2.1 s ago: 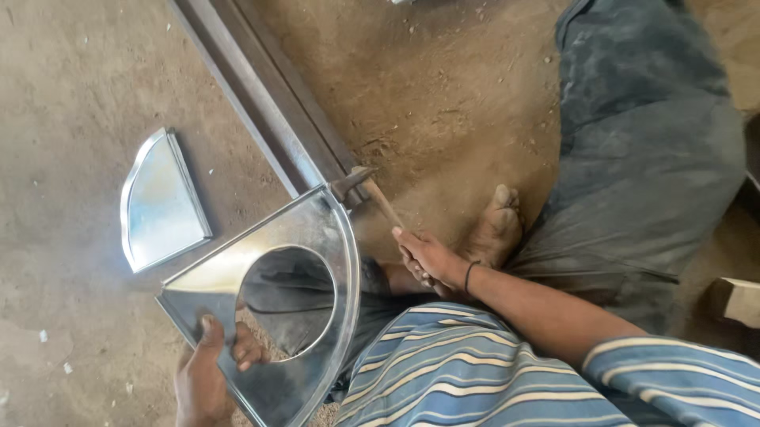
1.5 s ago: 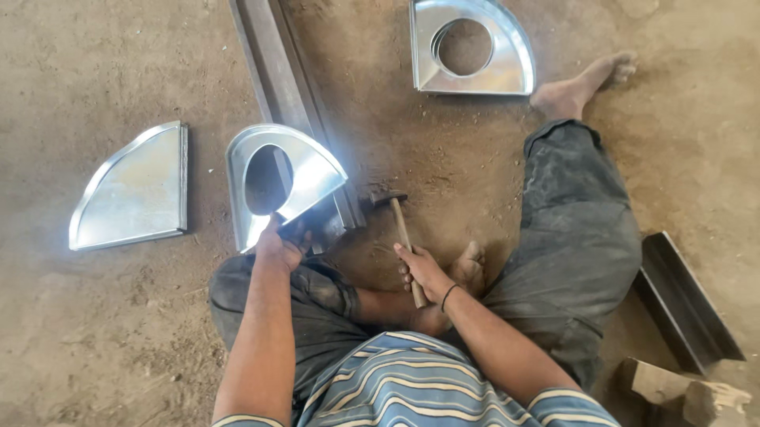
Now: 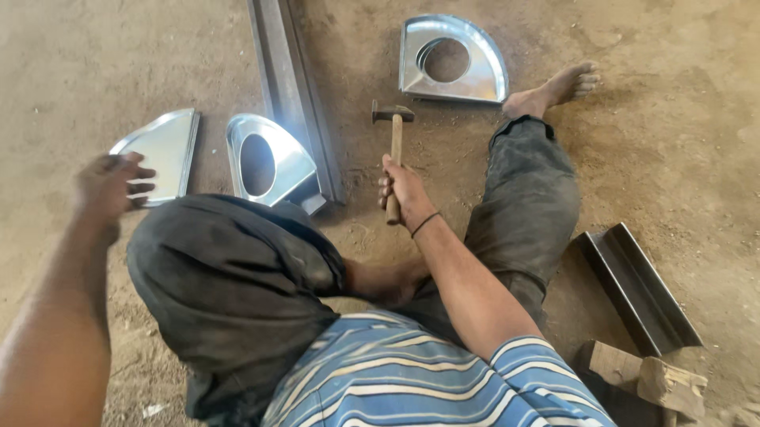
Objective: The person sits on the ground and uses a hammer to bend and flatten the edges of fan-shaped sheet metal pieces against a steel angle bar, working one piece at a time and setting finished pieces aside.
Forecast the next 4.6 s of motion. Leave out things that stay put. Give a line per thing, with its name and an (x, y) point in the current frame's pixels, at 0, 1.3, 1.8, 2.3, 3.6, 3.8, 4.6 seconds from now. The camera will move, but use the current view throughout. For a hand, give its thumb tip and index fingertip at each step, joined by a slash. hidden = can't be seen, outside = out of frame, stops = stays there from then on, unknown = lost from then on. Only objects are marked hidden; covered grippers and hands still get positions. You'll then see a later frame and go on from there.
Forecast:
wooden-handled hammer: (395, 145) (413, 179) (413, 183) (420, 181) (385, 177) (382, 186) (390, 190)
fan-shaped metal sheet with round hole: (283, 164) (283, 164) (282, 153) (265, 157) (294, 171) stops
left hand: (155, 126)/(162, 134) (296, 210)/(281, 217) (302, 133)/(284, 150) (300, 157)/(271, 169) (317, 173)/(292, 182) stops
right hand: (379, 149)/(384, 168) (402, 205)/(422, 202) (403, 209)/(424, 210) (410, 204)/(421, 210) (387, 207)/(392, 217) (386, 215)/(392, 224) (388, 217)/(391, 230)

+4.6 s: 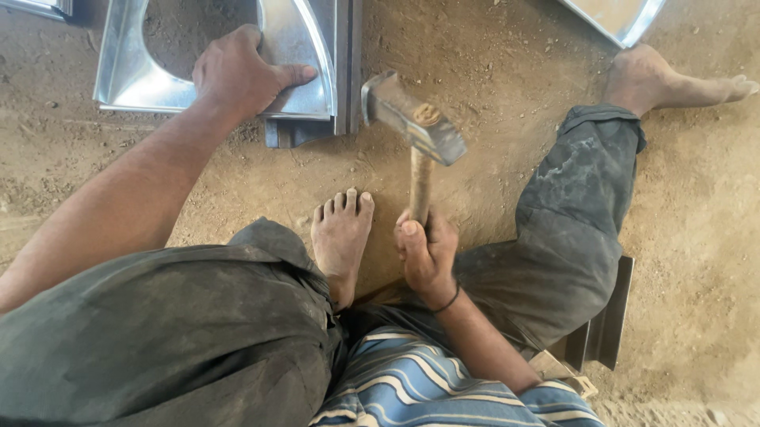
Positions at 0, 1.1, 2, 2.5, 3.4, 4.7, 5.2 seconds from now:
wooden-handled hammer: (420, 166) (450, 155) (382, 169) (414, 170) (377, 169) (372, 160) (421, 180)
fan-shaped metal sheet with round hole: (271, 21) (254, 10) (271, 9) (269, 32) (275, 17) (278, 7) (290, 24)
left hand: (317, 78)/(266, 62) (294, 88)/(248, 83) (310, 92)/(260, 82) (297, 119)/(249, 79) (312, 112)/(266, 99) (310, 131)/(267, 113) (313, 135)/(269, 118)
right hand: (405, 217)/(400, 221) (424, 205)/(405, 221) (391, 213)/(379, 232) (400, 213)/(386, 231) (400, 214)/(389, 231) (386, 214)/(380, 234) (400, 213)/(385, 235)

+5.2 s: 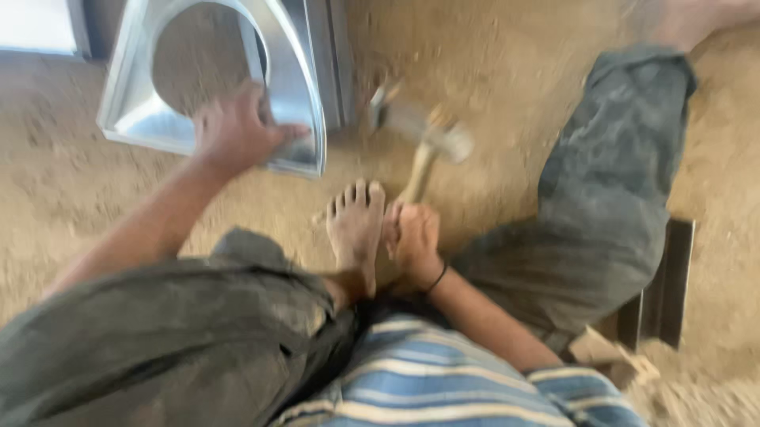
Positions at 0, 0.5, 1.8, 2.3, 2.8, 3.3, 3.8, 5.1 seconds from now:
wooden-handled hammer: (422, 160) (382, 136) (384, 124) (356, 142) (399, 130) (373, 117) (389, 143) (401, 114)
fan-shaped metal sheet with round hole: (259, 24) (239, 5) (236, 14) outside (230, 11) outside (232, 11) (232, 11)
left hand: (305, 130)/(262, 120) (304, 145)/(264, 128) (298, 161)/(258, 129) (295, 165)/(257, 132) (293, 164)/(257, 141) (295, 173)/(261, 132) (290, 174)/(260, 121) (284, 179)/(259, 137)
right hand: (402, 197)/(391, 221) (392, 197)/(385, 216) (388, 190)/(382, 214) (382, 195)/(379, 214) (395, 186)/(388, 211) (388, 183)/(382, 207) (392, 181)/(384, 207) (385, 159)/(390, 180)

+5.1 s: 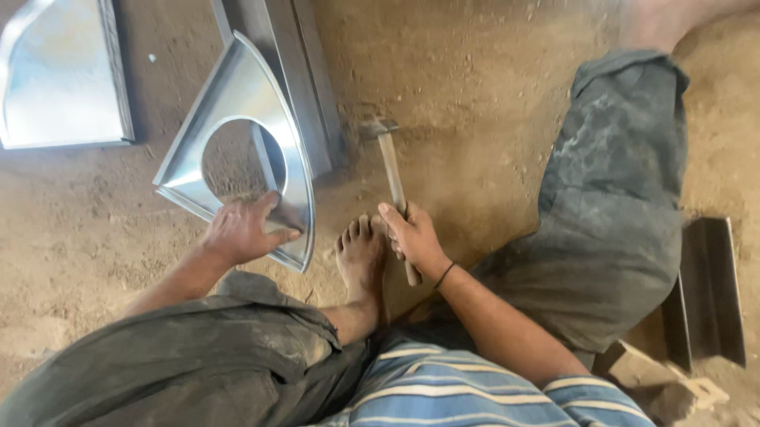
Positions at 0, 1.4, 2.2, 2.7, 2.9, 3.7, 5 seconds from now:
wooden-handled hammer: (391, 168) (380, 172) (380, 168) (391, 168) (395, 167) (356, 178) (364, 166)
fan-shaped metal sheet with round hole: (247, 109) (207, 123) (198, 123) (226, 114) (233, 105) (240, 113) (248, 122)
left hand: (298, 234)/(276, 201) (323, 176)/(273, 160) (307, 177)/(269, 159) (323, 174)/(296, 161) (328, 178)/(291, 151) (328, 188)/(294, 158) (328, 201)/(295, 168)
right hand: (380, 208)/(388, 225) (369, 197)/(378, 205) (370, 197)/(378, 199) (378, 195)/(387, 200) (389, 195)/(401, 202) (384, 219)/(382, 229) (385, 214)/(384, 236)

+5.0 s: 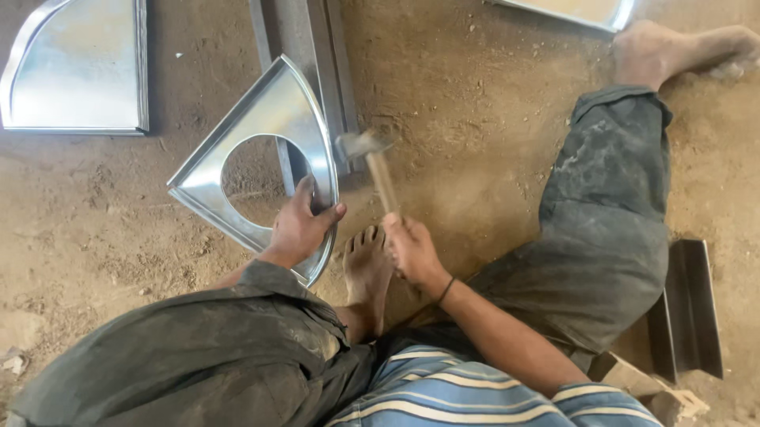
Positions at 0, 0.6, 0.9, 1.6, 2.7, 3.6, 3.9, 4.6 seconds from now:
wooden-handled hammer: (381, 178) (371, 187) (365, 194) (368, 188) (405, 174) (402, 180) (412, 182) (403, 186)
fan-shaped metal sheet with round hole: (271, 126) (268, 132) (271, 133) (271, 144) (276, 152) (257, 137) (266, 158) (270, 158)
left hand: (343, 209)/(309, 176) (340, 221)/(309, 187) (337, 225)/(307, 191) (339, 237)/(315, 208) (339, 244)/(315, 212) (321, 181)/(281, 124) (345, 213)/(321, 152) (345, 219)/(330, 160)
right hand: (399, 226)/(396, 248) (394, 225)/(390, 248) (387, 228)/(387, 252) (389, 235)/(389, 263) (401, 217)/(396, 244) (403, 226)/(406, 227) (403, 230)/(409, 233) (402, 233)/(409, 241)

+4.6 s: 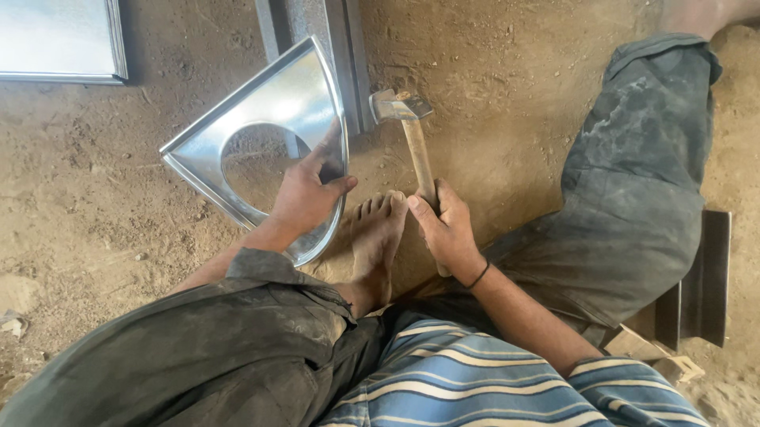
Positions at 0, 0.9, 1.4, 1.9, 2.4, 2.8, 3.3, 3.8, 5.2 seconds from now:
wooden-handled hammer: (417, 148) (403, 146) (380, 155) (420, 145) (387, 142) (403, 135) (381, 151) (416, 135) (382, 136)
fan-shaped metal sheet with round hole: (268, 114) (273, 122) (272, 127) (271, 135) (263, 134) (266, 138) (265, 141) (260, 148) (255, 142)
left hand: (353, 184)/(336, 117) (352, 190)/(335, 129) (350, 195)/(335, 140) (350, 201)/(340, 151) (345, 208)/(335, 147) (341, 215)/(335, 153) (340, 219)/(334, 157) (336, 225)/(335, 170) (328, 228)/(326, 178)
right hand: (414, 200)/(421, 208) (408, 194)/(399, 217) (403, 194)/(397, 213) (415, 191)/(407, 217) (409, 187)/(403, 212) (411, 186)/(403, 213) (405, 185)/(402, 212) (414, 183)/(407, 211) (412, 165)/(410, 195)

